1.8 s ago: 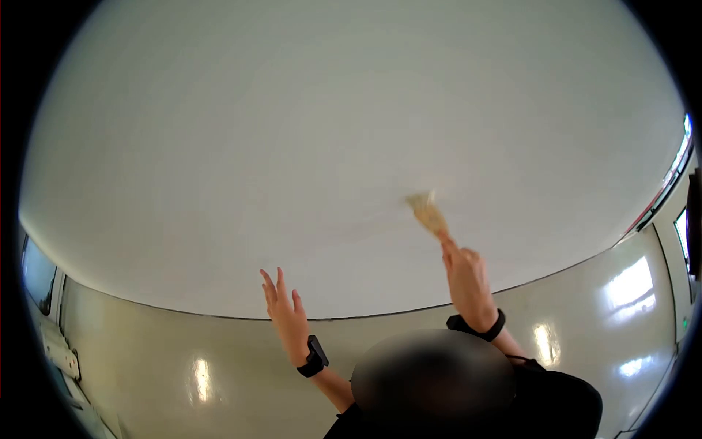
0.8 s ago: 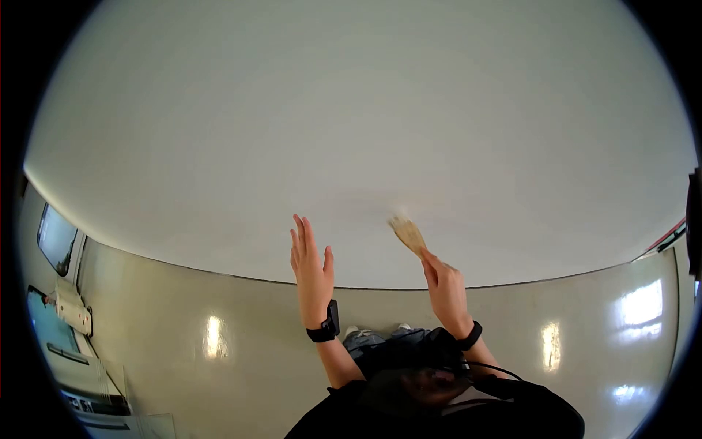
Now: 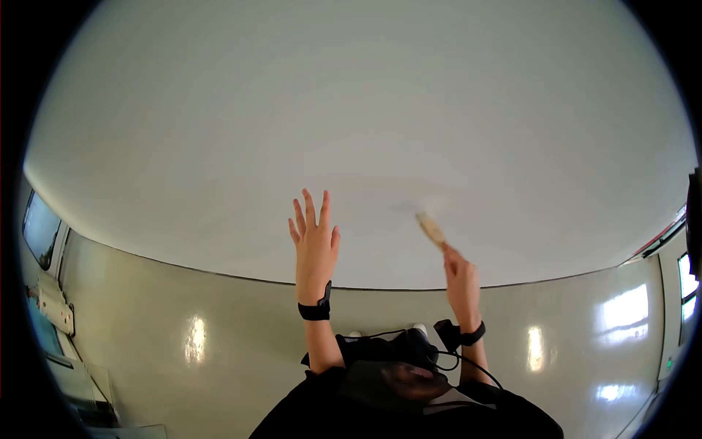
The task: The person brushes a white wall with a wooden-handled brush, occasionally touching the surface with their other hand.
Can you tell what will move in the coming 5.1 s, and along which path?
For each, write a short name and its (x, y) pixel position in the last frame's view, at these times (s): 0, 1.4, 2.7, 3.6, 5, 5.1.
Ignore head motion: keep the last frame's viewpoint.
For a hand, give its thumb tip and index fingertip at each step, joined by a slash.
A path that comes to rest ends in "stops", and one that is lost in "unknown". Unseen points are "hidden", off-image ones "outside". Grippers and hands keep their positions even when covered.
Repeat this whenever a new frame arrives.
wooden-handled flat paintbrush: (438, 238) (475, 100) (503, 164) (459, 231) (390, 229) (395, 249)
left hand: (333, 226)/(324, 191) (335, 231)/(322, 199) (326, 226)/(333, 216) (321, 227)/(325, 221) stops
right hand: (447, 255)/(446, 243) (475, 146)/(482, 103) (500, 207)/(505, 178) (460, 254)/(461, 241) (391, 249)/(389, 254) (394, 265)/(392, 273)

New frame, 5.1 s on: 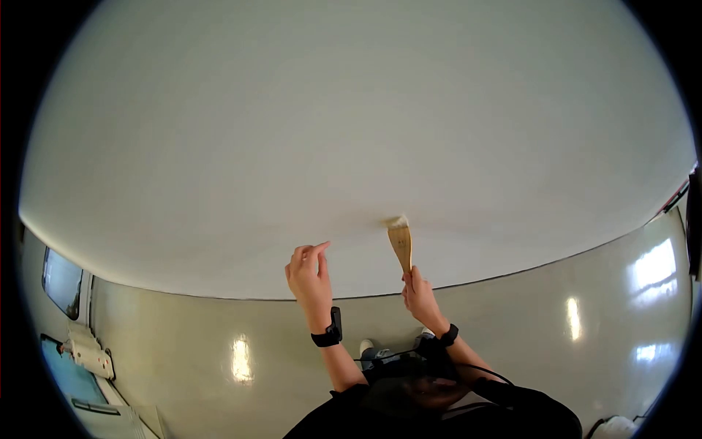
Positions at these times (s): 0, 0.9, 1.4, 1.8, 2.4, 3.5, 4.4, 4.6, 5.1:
wooden-handled flat paintbrush: (404, 257) (428, 233) (427, 211) (379, 200) (346, 248) (315, 244) (320, 266) (267, 242) (287, 243)
left hand: (321, 252)/(325, 245) (324, 253)/(328, 247) (329, 252)/(331, 243) (334, 234)/(332, 223) (347, 246)/(353, 254) (308, 247)/(325, 258) (317, 269)/(326, 281) (265, 257)/(280, 257) (286, 254)/(298, 266)
right hand: (405, 274)/(405, 281) (432, 246)/(427, 264) (431, 235)/(415, 248) (380, 219)/(367, 242) (422, 226)/(413, 229) (466, 195)/(454, 208) (467, 192)/(457, 206) (462, 194)/(453, 206) (455, 201)/(446, 213)

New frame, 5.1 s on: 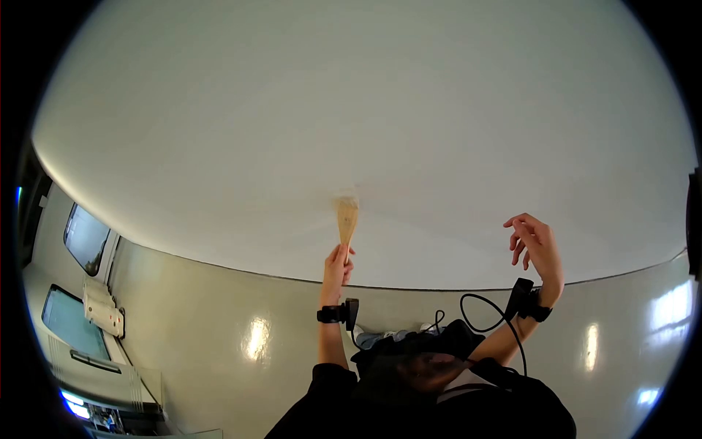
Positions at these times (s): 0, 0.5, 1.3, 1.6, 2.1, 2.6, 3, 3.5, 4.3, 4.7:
wooden-handled flat paintbrush: (346, 233) (256, 168) (270, 236) (248, 169) (311, 255) (365, 250) (365, 236) (326, 160) (320, 134) (282, 150)
left hand: (343, 243)/(352, 256) (250, 188)/(279, 196) (267, 252)/(287, 264) (246, 194)/(270, 211) (310, 269)/(322, 280) (364, 266)/(377, 287) (362, 249)/(382, 272) (308, 234)/(323, 249) (247, 282)/(253, 294) (216, 261)/(222, 270)
right hand: (516, 219)/(505, 229) (509, 226)/(499, 233) (513, 227)/(505, 232) (505, 229)/(496, 235) (505, 224)/(497, 231) (485, 229)/(480, 236) (395, 244)/(370, 217) (333, 175)/(317, 153) (319, 143)/(315, 135) (284, 159)/(275, 143)

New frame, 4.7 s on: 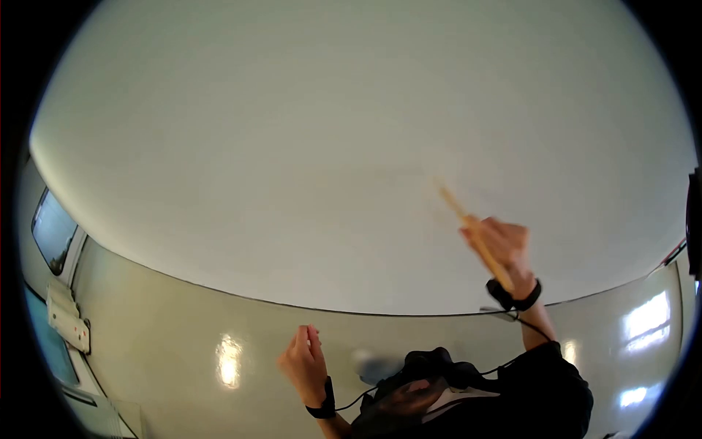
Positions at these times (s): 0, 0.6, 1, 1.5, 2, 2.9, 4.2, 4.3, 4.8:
wooden-handled flat paintbrush: (469, 227) (472, 235) (524, 48) (491, 210) (537, 29) (571, 45) (433, 223) (444, 219) (423, 250)
left hand: (308, 327)/(313, 337) (243, 271)/(247, 278) (262, 255)/(264, 253) (275, 257)/(279, 256) (264, 254)/(271, 242) (265, 265)/(267, 238) (270, 252)/(275, 247) stops
right hand: (463, 234)/(467, 220) (466, 239)/(473, 234) (517, 47)/(515, 51) (493, 209)/(494, 219) (521, 30)/(528, 30) (548, 59)/(581, 49) (426, 235)/(434, 236) (434, 233)/(442, 228) (416, 255)/(424, 256)

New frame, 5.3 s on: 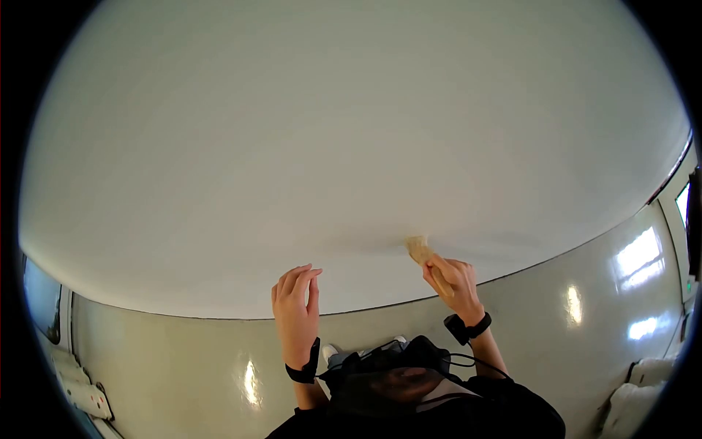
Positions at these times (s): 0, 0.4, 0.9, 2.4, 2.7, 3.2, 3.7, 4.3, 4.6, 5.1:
wooden-handled flat paintbrush: (430, 264) (403, 242) (398, 261) (404, 264) (376, 211) (375, 222) (397, 165) (411, 218) (416, 185) (402, 208)
left hand: (314, 281)/(318, 274) (304, 285)/(306, 279) (302, 283)/(305, 277) (300, 305)/(302, 301) (306, 298)/(307, 293) (302, 299)/(303, 294) (301, 305)/(302, 301) stops
right hand: (428, 266)/(435, 269) (401, 249)/(403, 244) (400, 262)/(400, 259) (407, 259)/(407, 262) (366, 210)/(366, 207) (376, 216)/(374, 218) (376, 172)/(384, 182) (414, 221)/(413, 240) (417, 181)/(414, 200) (402, 210)/(396, 216)

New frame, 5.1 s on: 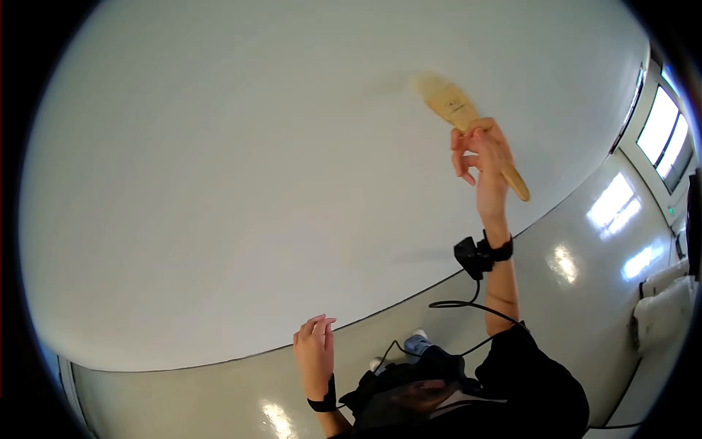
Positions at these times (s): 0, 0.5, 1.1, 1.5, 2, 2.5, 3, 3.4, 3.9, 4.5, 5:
wooden-handled flat paintbrush: (474, 130) (443, 226) (422, 247) (430, 197) (432, 246) (472, 183) (455, 228) (478, 120) (467, 191) (430, 219) (379, 110)
right hand: (475, 131)/(467, 142) (445, 223)/(438, 234) (422, 247)/(414, 250) (427, 224)/(417, 207) (432, 249)/(427, 251) (479, 185)/(462, 185) (459, 227)/(447, 236) (491, 119)/(466, 115) (482, 189)/(458, 193) (427, 210)/(418, 222) (376, 110)/(363, 115)

